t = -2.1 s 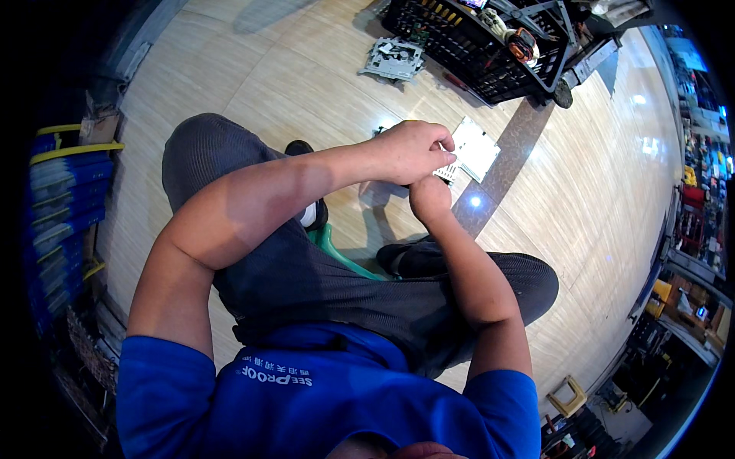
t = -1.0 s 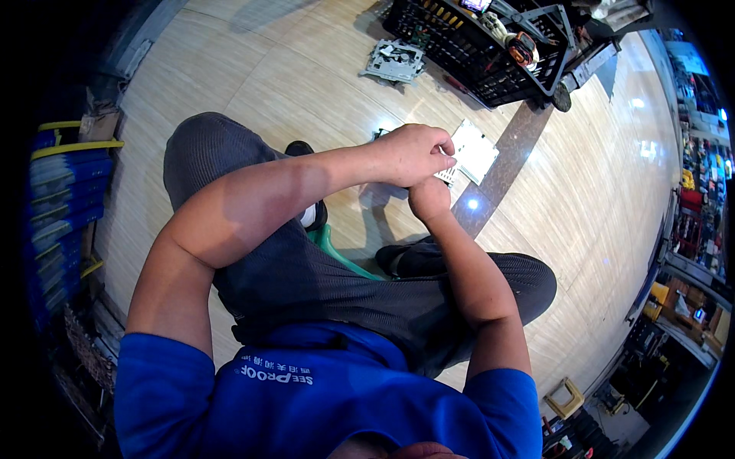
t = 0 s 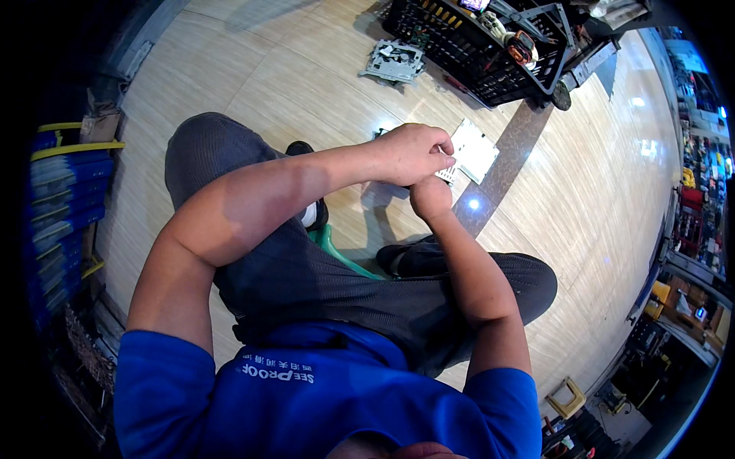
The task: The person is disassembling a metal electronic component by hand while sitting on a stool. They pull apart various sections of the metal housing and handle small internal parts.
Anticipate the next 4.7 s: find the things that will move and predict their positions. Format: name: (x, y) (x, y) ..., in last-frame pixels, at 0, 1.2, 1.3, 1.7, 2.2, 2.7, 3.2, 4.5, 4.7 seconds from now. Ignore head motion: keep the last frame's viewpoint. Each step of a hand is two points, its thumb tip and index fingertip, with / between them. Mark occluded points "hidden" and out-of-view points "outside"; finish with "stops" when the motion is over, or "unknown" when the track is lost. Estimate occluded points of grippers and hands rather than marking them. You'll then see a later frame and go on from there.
slotted silver metal housing: (438, 173) (420, 163) stops
left hand: (449, 162)/(445, 152) (389, 197)/(391, 183) (389, 198)/(391, 183) (395, 188)/(396, 170) (395, 181)/(398, 168) (396, 182)/(397, 169) unknown
right hand: (417, 184)/(417, 179) (446, 190)/(447, 184) (440, 188)/(438, 180) (437, 190)/(440, 189) (432, 188)/(437, 189) (430, 190)/(434, 188) (429, 190)/(435, 191) (424, 190)/(425, 181) (421, 189)/(420, 175)

